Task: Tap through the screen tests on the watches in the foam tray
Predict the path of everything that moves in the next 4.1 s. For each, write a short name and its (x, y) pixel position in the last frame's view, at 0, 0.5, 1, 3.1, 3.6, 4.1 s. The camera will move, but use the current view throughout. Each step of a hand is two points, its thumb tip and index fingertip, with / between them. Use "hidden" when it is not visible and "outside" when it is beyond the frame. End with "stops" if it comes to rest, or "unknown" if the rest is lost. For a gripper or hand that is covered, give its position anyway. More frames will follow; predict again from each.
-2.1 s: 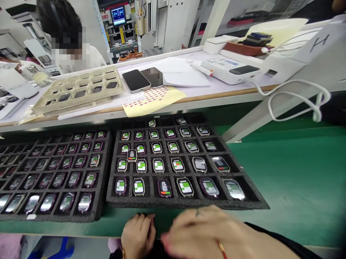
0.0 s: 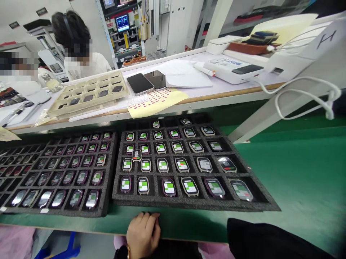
smartwatch with pale metal case: (137, 155) (137, 155) (136, 154) (154, 124) stops

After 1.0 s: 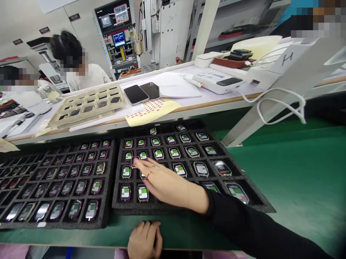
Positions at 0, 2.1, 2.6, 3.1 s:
smartwatch with pale metal case: (135, 162) (151, 132) stops
right hand: (145, 181)/(131, 164) (150, 131)/(152, 130) (200, 141)/(195, 142) unknown

